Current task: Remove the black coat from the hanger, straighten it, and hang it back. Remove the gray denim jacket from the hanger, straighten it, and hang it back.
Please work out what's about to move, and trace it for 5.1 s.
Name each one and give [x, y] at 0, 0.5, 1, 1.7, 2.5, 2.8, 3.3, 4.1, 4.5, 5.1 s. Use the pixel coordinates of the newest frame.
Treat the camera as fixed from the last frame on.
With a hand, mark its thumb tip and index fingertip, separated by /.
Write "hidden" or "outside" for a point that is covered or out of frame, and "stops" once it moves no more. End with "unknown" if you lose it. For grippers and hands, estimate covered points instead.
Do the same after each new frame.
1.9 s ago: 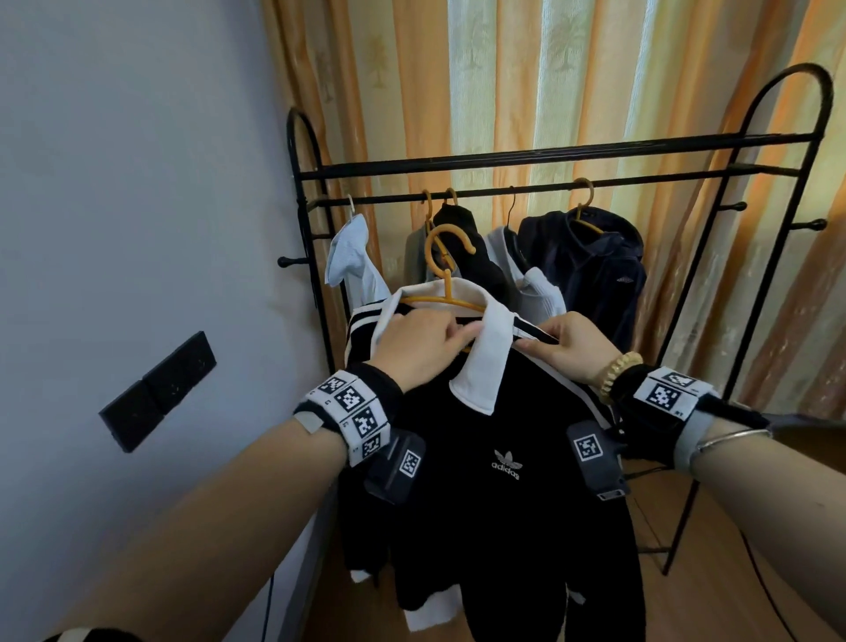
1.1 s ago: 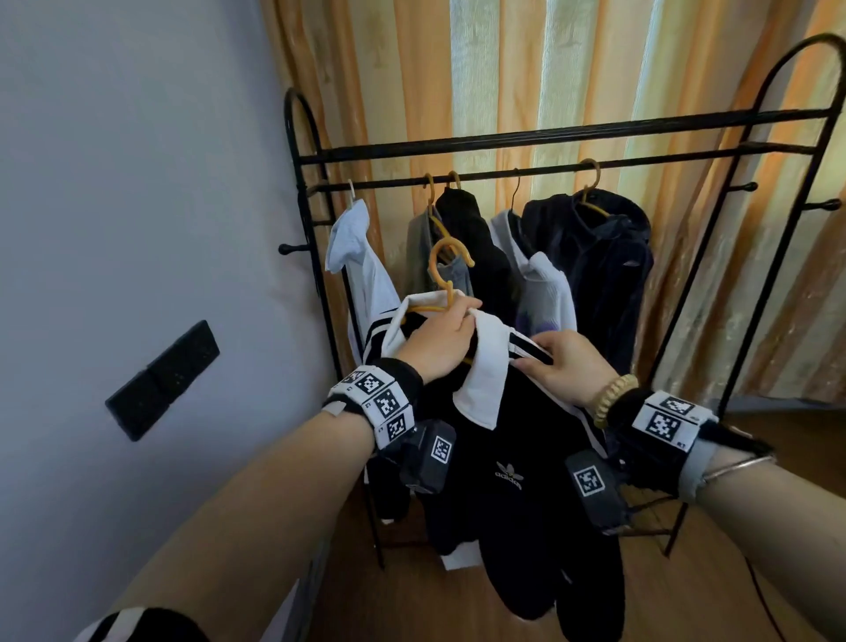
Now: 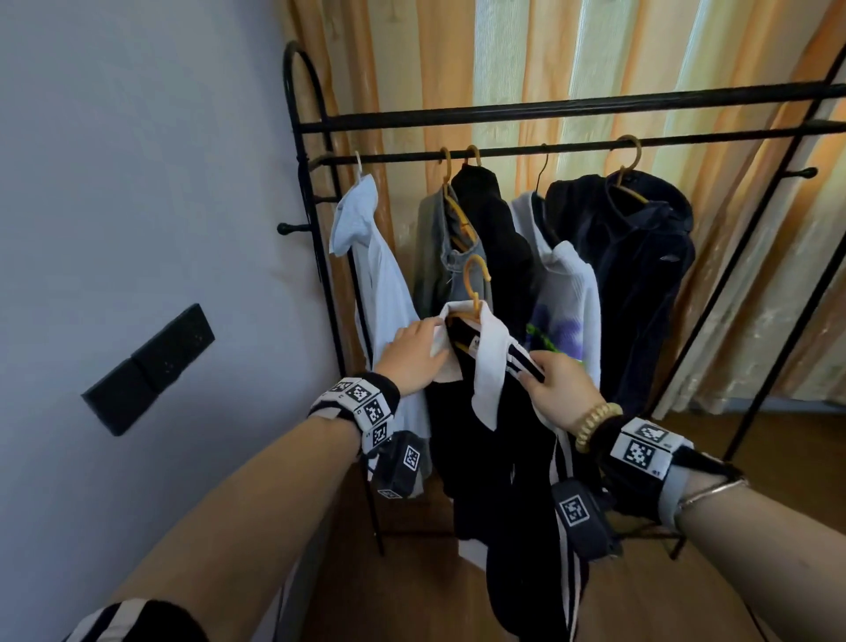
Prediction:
black striped Adidas top with white collar on hanger: [505, 457] [431, 336] [382, 323] [296, 257] [333, 205] [325, 205] [326, 216] [330, 207] [340, 216] [315, 236]
gray denim jacket on hanger: [443, 271] [443, 271] [443, 271] [443, 271] [443, 271] [443, 271] [443, 271] [397, 226] [403, 230] [395, 248]
light blue shirt on hanger: [381, 304] [372, 307] [350, 321] [332, 307] [362, 289] [360, 289] [357, 291] [360, 279] stops
left hand: [445, 348]/[440, 321] [383, 312]/[387, 297] [309, 310]/[319, 300] [345, 251]/[330, 259] [363, 242]/[365, 229] [363, 242]/[361, 233] [363, 247]/[364, 235] [408, 219]/[406, 198] [399, 225]/[398, 223] [378, 234]/[380, 230]
right hand: [520, 372]/[520, 378] [481, 334]/[478, 337] [440, 320]/[443, 328] [407, 245]/[410, 253] [412, 203]/[411, 208] [405, 222]/[406, 226] [397, 229]/[404, 231] [442, 234]/[463, 224] [442, 237]/[453, 239] [449, 232]/[451, 231]

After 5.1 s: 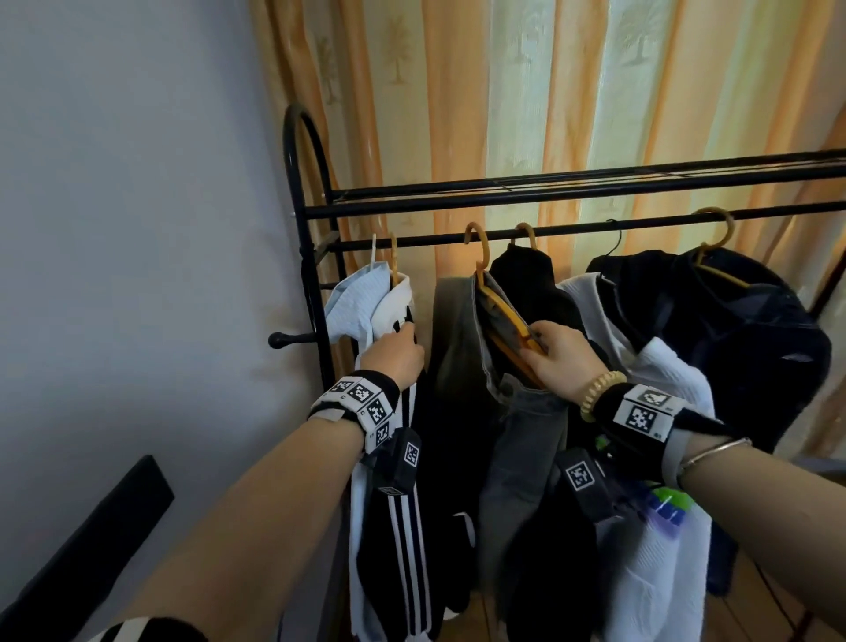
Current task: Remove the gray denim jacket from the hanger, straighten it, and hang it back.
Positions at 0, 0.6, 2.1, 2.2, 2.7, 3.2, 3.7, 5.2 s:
black striped Adidas top with white collar on hanger: [403, 496] [691, 600] stops
gray denim jacket on hanger: [509, 437] [628, 615] outside outside outside outside outside outside
left hand: [412, 344]/[411, 335] [501, 426]/[484, 407] [777, 598]/[712, 611] [798, 612]/[719, 616] [639, 575]/[628, 575] [775, 515]/[805, 570] outside/[794, 538] [711, 603]/[665, 548]
right hand: [523, 347]/[522, 343] [648, 459]/[631, 441] outside outside outside outside outside outside

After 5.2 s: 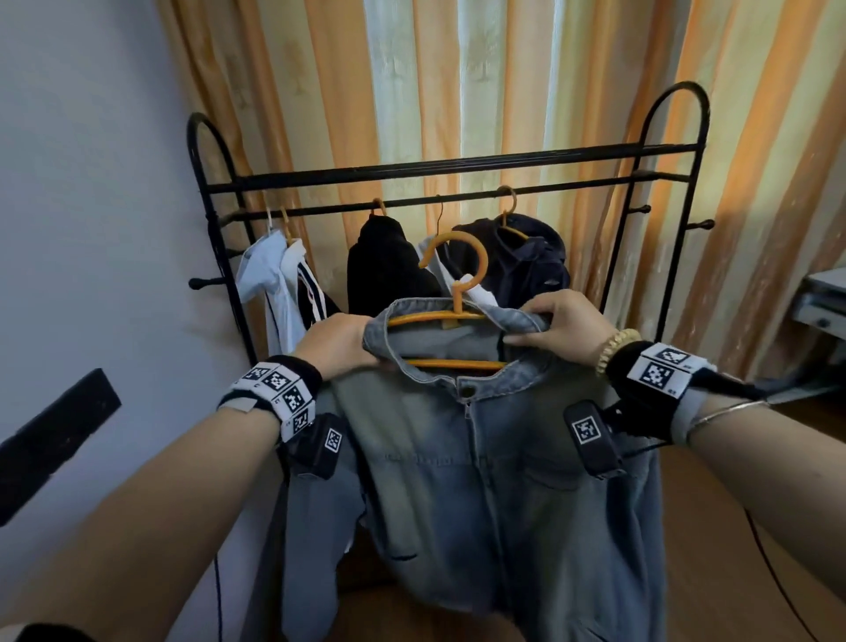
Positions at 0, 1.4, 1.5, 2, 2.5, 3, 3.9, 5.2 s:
gray denim jacket on hanger: [476, 483] [454, 445] [445, 441] [451, 471] [438, 484] [435, 494] [468, 494] [452, 501]
left hand: [393, 357]/[383, 343] [403, 343]/[380, 342] [395, 345]/[373, 342] [392, 354]/[357, 353] [399, 386]/[347, 371] [385, 359]/[344, 365] [402, 305]/[406, 307] [359, 307]/[350, 333]
right hand: [505, 342]/[515, 334] [531, 316]/[526, 302] [537, 321]/[533, 319] [536, 304]/[537, 314] [538, 319]/[540, 330] [483, 289]/[471, 294] [465, 298]/[458, 303] [482, 275]/[477, 291]

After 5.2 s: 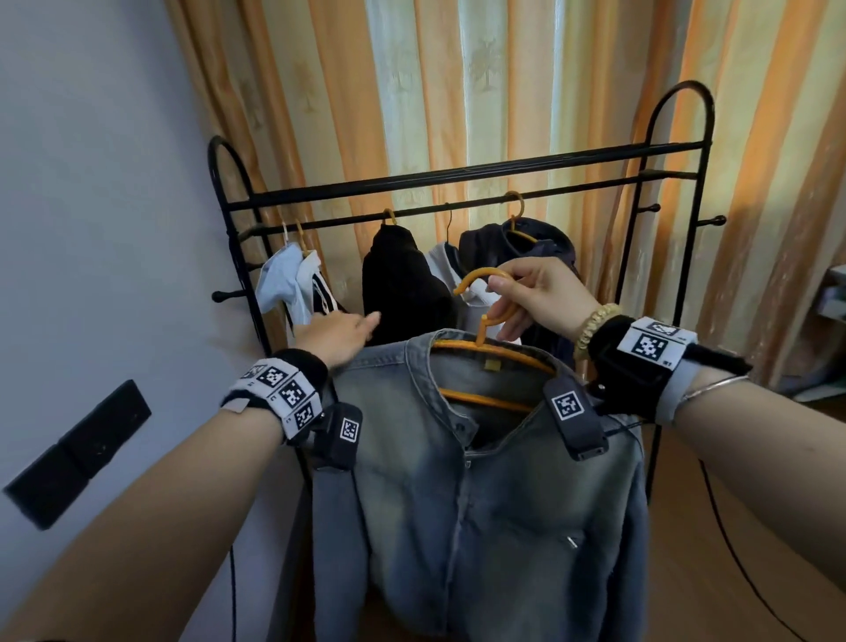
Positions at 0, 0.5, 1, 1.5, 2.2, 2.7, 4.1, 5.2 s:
black striped Adidas top with white collar on hanger: [321, 294] [321, 294] [321, 294] [321, 294] [321, 294] [321, 294] [300, 326] [240, 347]
gray denim jacket on hanger: [469, 496] [488, 514] [461, 514] [471, 529] [477, 525] [531, 543] [382, 383] [326, 351]
left hand: [373, 313]/[365, 338] [423, 355]/[401, 363] [391, 349]/[383, 361] [356, 368]/[367, 384] [402, 404]/[380, 403] [421, 465]/[412, 438] [346, 364]/[342, 360] [282, 288]/[272, 298]
right hand: [491, 278]/[487, 293] [564, 281]/[543, 279] [535, 388]/[541, 392] [507, 410]/[509, 407] [524, 408]/[521, 406] [547, 443]/[545, 443] [424, 344]/[426, 350] [363, 288]/[371, 296]

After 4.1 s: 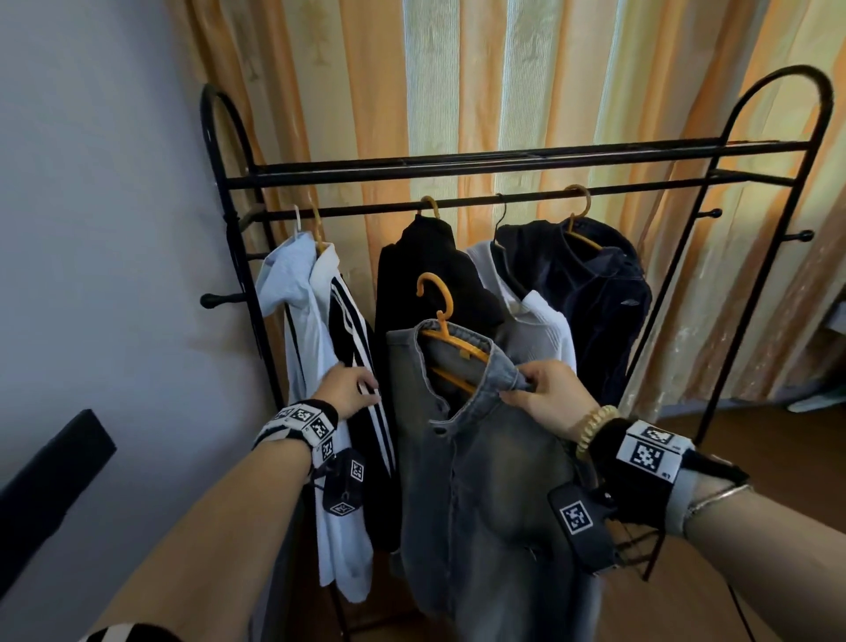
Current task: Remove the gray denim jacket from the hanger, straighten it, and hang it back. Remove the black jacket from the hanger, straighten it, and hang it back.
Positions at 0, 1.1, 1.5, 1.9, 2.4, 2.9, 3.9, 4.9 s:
black striped Adidas top with white collar on hanger: [364, 390] [257, 413] [311, 365] [325, 368] [330, 398] stops
gray denim jacket on hanger: [489, 483] [342, 405] [341, 326] [320, 290] [325, 299] [357, 275] [682, 496] [682, 496]
plain black jacket on hanger: [430, 285] [430, 285] [430, 285] [430, 285] [430, 285] [429, 337] [453, 408] [586, 595]
left hand: [379, 398]/[371, 390] [302, 300]/[287, 311] [317, 310]/[313, 294] [332, 309]/[324, 304] [379, 277]/[371, 264] [360, 307]/[362, 297] [389, 337]/[394, 343] [516, 435]/[506, 442]
right hand: [502, 391]/[510, 403] [408, 303]/[420, 316] [389, 277]/[398, 282] [351, 304]/[359, 302] [411, 267]/[418, 247] [442, 287]/[451, 293] [459, 342]/[462, 338] [531, 523]/[519, 473]

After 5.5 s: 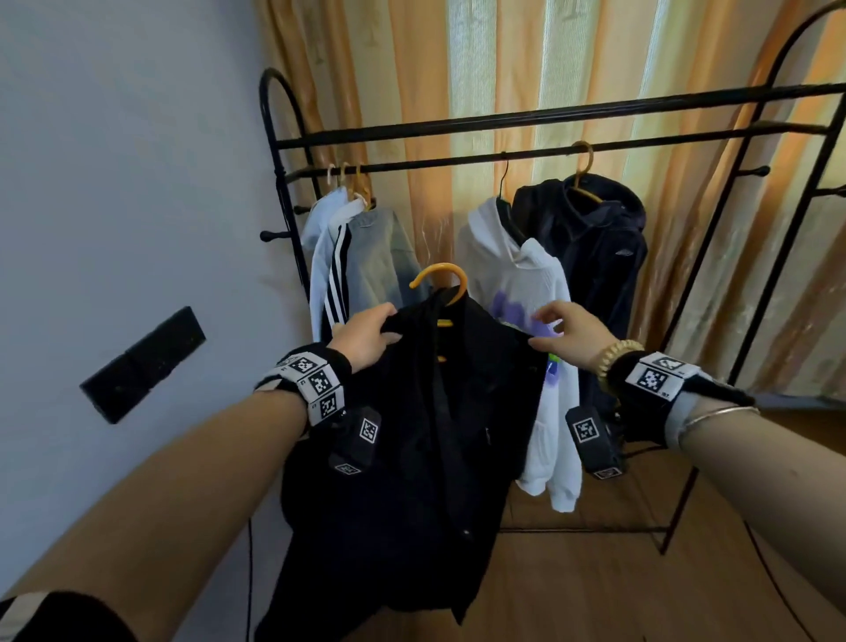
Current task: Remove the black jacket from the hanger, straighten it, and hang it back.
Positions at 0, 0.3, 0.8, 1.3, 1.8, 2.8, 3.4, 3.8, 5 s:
plain black jacket on hanger: [416, 450] [416, 447] [406, 424] [406, 398] [424, 394] [489, 371] [477, 368] [470, 397] [434, 419]
left hand: [398, 332]/[397, 328] [392, 316]/[392, 311] [389, 295]/[380, 272] [344, 292]/[333, 306] [294, 232]/[302, 240] [373, 260]/[364, 270] [383, 206]/[388, 197] [407, 269]/[393, 269] [354, 253]/[346, 265]
right hand: [529, 343]/[535, 322] [490, 355]/[522, 316] [482, 300]/[487, 287] [523, 255]/[535, 263] [524, 320]/[527, 309] [551, 272]/[559, 279] [522, 276]/[529, 279] [518, 274]/[531, 274] [580, 230]/[579, 222]

